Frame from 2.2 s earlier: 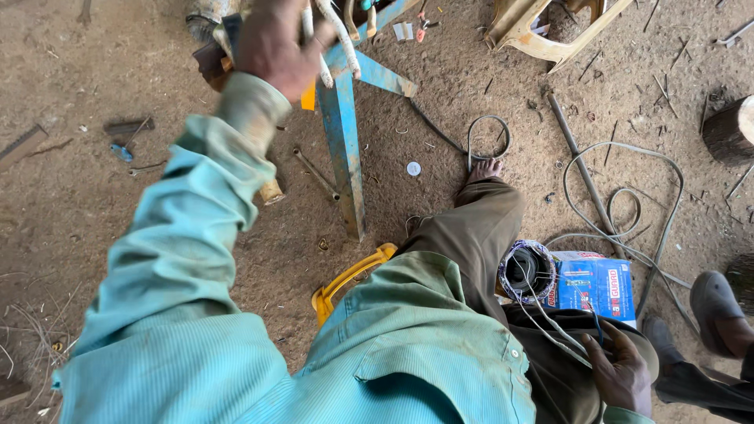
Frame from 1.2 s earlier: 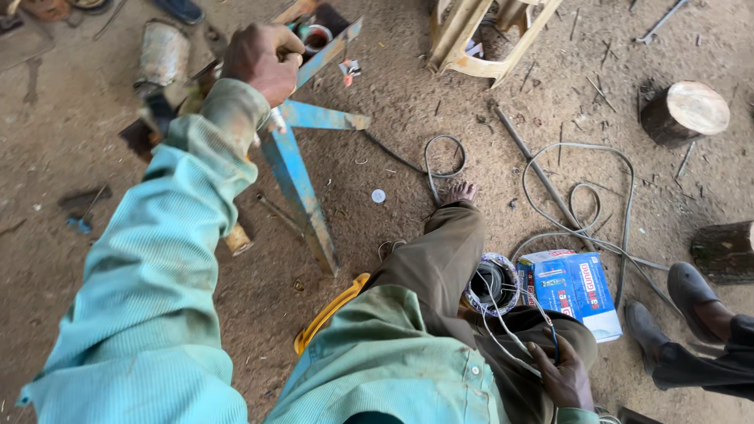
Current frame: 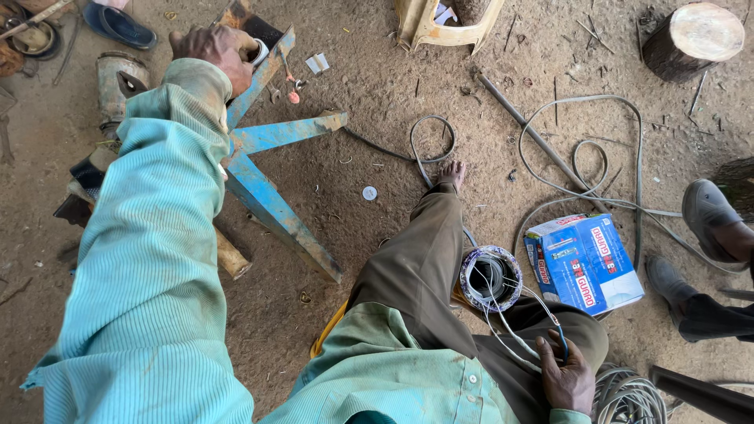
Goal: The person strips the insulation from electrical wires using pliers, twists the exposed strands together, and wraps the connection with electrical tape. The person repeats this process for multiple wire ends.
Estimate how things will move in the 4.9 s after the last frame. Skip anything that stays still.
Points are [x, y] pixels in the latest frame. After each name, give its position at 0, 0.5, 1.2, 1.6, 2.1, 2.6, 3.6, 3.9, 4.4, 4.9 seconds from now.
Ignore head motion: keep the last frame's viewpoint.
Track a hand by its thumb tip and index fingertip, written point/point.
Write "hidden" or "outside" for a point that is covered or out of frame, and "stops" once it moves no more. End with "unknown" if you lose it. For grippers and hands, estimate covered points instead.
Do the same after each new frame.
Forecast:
white electrical tape roll: [253, 51] [317, 30] [371, 231] [451, 227] [528, 332] [536, 352] [493, 338] [490, 301] [505, 302] [532, 329]
grey cable with spliced wire ends: [561, 353] [557, 351] [546, 364] [547, 364] [574, 381] [580, 381] [558, 377] [546, 368] [555, 354] [544, 350]
left hand: [251, 63]/[258, 45] [296, 35]/[308, 26] [366, 244]/[369, 237] [441, 243]/[444, 233] [513, 352]/[528, 344] [532, 363]/[547, 350] [482, 355]/[485, 343] [481, 315]/[481, 304] [497, 316]/[500, 307] [528, 333]/[528, 333]
right hand: [541, 341]/[552, 334] [540, 339]/[555, 330] [532, 351]/[562, 339] [532, 349]/[566, 337] [513, 360]/[527, 340] [531, 365]/[549, 351] [552, 382]/[560, 377] [547, 368]/[549, 374] [539, 335]/[567, 321] [544, 341]/[563, 328]

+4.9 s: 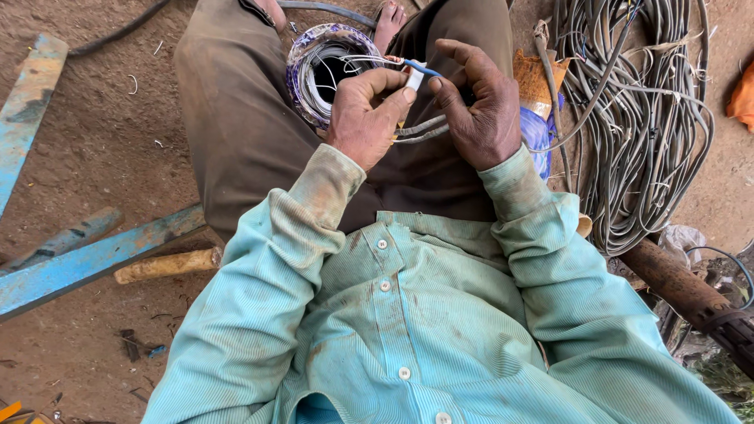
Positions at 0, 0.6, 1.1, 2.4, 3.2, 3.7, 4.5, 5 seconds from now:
white electrical tape roll: [412, 82] [414, 81] [416, 74] [399, 77] [397, 29] [397, 85] [399, 88] [397, 94]
grey cable with spliced wire ends: [442, 94] [439, 88] [440, 109] [414, 83] [415, 90] [426, 106] [429, 104] [413, 96]
left hand: [412, 93]/[416, 87] [411, 94]/[418, 86] [419, 113]/[434, 82] [413, 33]/[398, 13] [412, 54]/[395, 55] [418, 104]/[411, 91] [416, 93]/[411, 94] [409, 40]/[393, 31]
right hand: [434, 83]/[442, 42] [430, 77]/[423, 61] [426, 73]/[421, 67] [411, 70]/[414, 57] [410, 76]/[415, 67] [415, 67]/[411, 67] [415, 61]/[410, 63] [403, 81]/[403, 66]

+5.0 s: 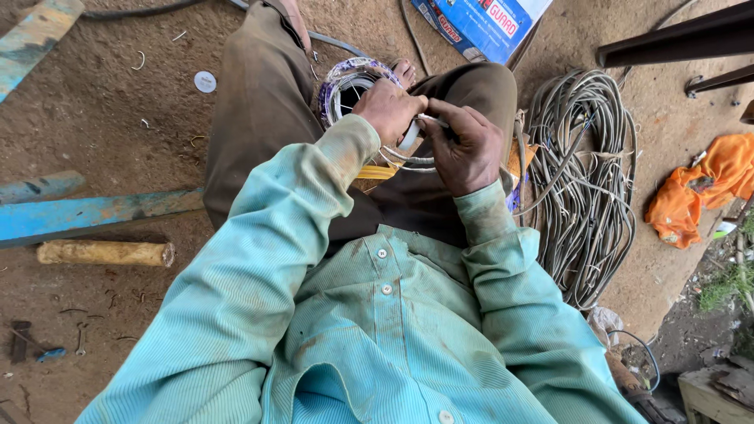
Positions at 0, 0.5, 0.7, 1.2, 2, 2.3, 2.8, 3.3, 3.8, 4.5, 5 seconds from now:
white electrical tape roll: [409, 134] [419, 78] [409, 125] [406, 123] [419, 74] [408, 124] [407, 77] [407, 119] [402, 79] [396, 76] [398, 111]
left hand: [432, 93]/[417, 84] [430, 103]/[433, 84] [435, 100]/[425, 117] [409, 99]/[407, 100] [433, 96]/[428, 92] [419, 97]/[414, 108] [422, 95]/[420, 86] [410, 86]/[394, 102] [421, 89]/[422, 93] [415, 86]/[418, 80] [413, 94]/[405, 116]
right hand: [426, 122]/[429, 111] [429, 118]/[429, 109] [425, 117]/[432, 114] [425, 107]/[422, 105] [427, 116]/[431, 110] [421, 112]/[423, 105] [426, 122]/[424, 109] [423, 105]/[426, 105] [420, 112]/[422, 104] [416, 116]/[418, 105] [421, 103]/[419, 100]

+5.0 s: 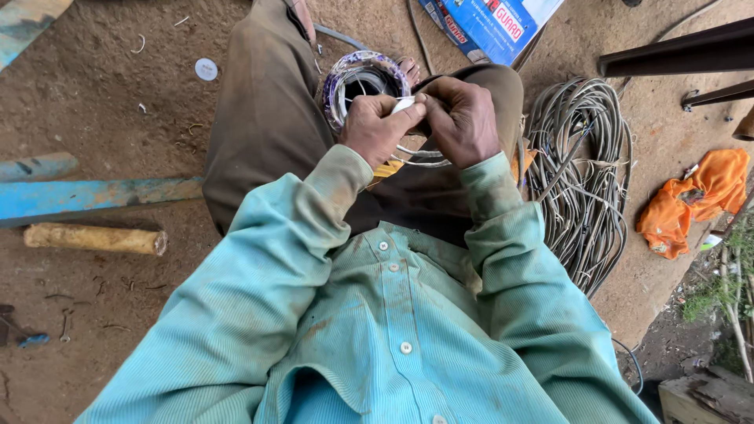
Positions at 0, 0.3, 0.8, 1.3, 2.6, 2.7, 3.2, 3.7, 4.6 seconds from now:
white electrical tape roll: [403, 106] [402, 77] [401, 62] [390, 5] [289, 91] [291, 91] [290, 93] [396, 126] [433, 142]
grey cable with spliced wire ends: [430, 130] [426, 126] [423, 122] [412, 122] [450, 146] [459, 152] [458, 156] [460, 144] [453, 148]
left hand: [419, 90]/[409, 112] [420, 79]/[415, 93] [416, 74]/[419, 68] [407, 0]/[386, 3] [315, 104]/[294, 95] [315, 105]/[293, 97] [312, 108]/[292, 104] [397, 154]/[405, 133] [435, 153]/[435, 147]
right hand: [427, 99]/[424, 97] [416, 104]/[419, 97] [421, 85]/[420, 80] [417, 84]/[418, 76] [460, 117]/[462, 107] [468, 145]/[477, 129] [463, 159]/[469, 155] [458, 135]/[472, 129] [448, 144]/[457, 139]

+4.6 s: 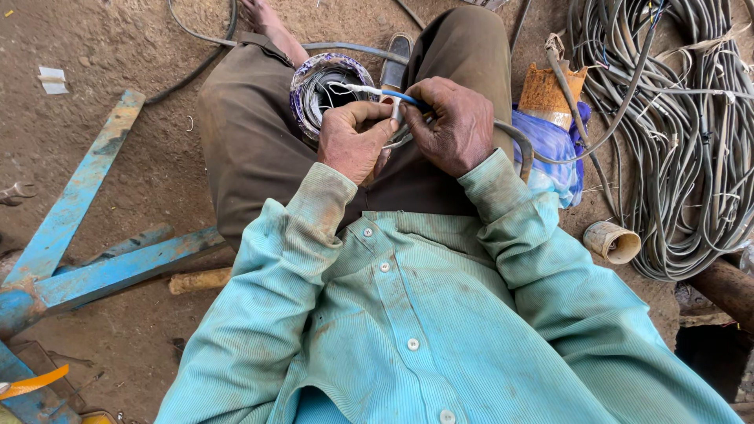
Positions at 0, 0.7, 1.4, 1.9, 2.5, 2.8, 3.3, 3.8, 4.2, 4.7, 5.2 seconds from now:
white electrical tape roll: [392, 111] [384, 98] [383, 105] [379, 74] [380, 107] [371, 79] [376, 103] [364, 67] [363, 108] [368, 71] [355, 79]
grey cable with spliced wire ends: [412, 108] [404, 107] [402, 104] [403, 92] [392, 107] [400, 99] [391, 105] [384, 114] [386, 114] [382, 113] [390, 111]
left hand: [397, 121]/[399, 115] [383, 106]/[385, 104] [380, 108]/[384, 104] [382, 112]/[380, 67] [379, 71]/[372, 89] [388, 113]/[380, 69] [369, 58]/[361, 76] [383, 76]/[371, 82] [349, 75]/[339, 73] [381, 79]/[377, 96] [369, 108]/[374, 102]
right hand: [406, 107]/[413, 98] [400, 107]/[396, 73] [402, 104]/[391, 65] [399, 97]/[390, 82] [385, 94]/[388, 82] [393, 86]/[385, 80] [385, 100]/[385, 86] [380, 110]/[386, 97] [380, 99]/[386, 89] [379, 108]/[383, 102] [384, 94]/[384, 86]

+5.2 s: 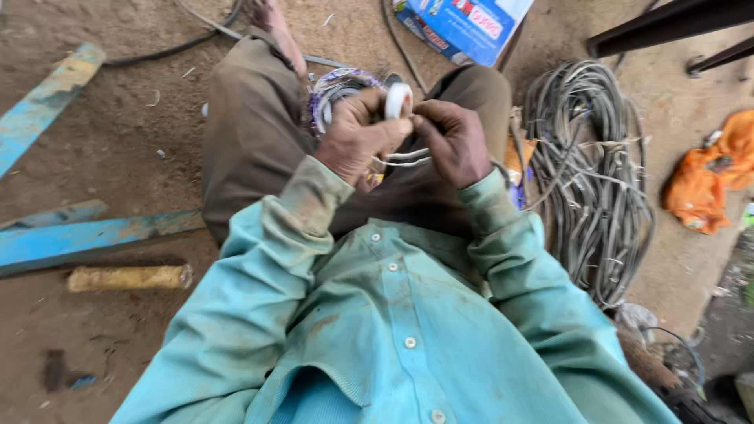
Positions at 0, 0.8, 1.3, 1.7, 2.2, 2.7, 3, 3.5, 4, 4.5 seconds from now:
white electrical tape roll: [398, 102] [394, 84] [394, 123] [398, 74] [389, 114] [397, 128] [384, 117] [378, 64] [395, 105] [376, 64]
grey cable with spliced wire ends: [416, 138] [414, 133] [416, 130] [414, 126] [420, 126] [404, 123] [410, 123] [416, 122] [403, 116] [405, 112]
left hand: [407, 131]/[407, 126] [401, 112]/[402, 104] [398, 90]/[386, 100] [415, 95]/[409, 101] [403, 104]/[391, 106] [409, 91]/[403, 111] [388, 79]/[384, 101] [391, 83]/[392, 65] [393, 74]/[391, 98] [400, 71]/[397, 69]
right hand: [416, 122]/[415, 115] [413, 119]/[410, 113] [413, 111]/[416, 109] [410, 117]/[409, 108] [412, 101]/[412, 104] [397, 109]/[401, 102] [397, 99]/[400, 98] [405, 95]/[400, 95] [394, 86]/[400, 77] [395, 100]/[394, 93]

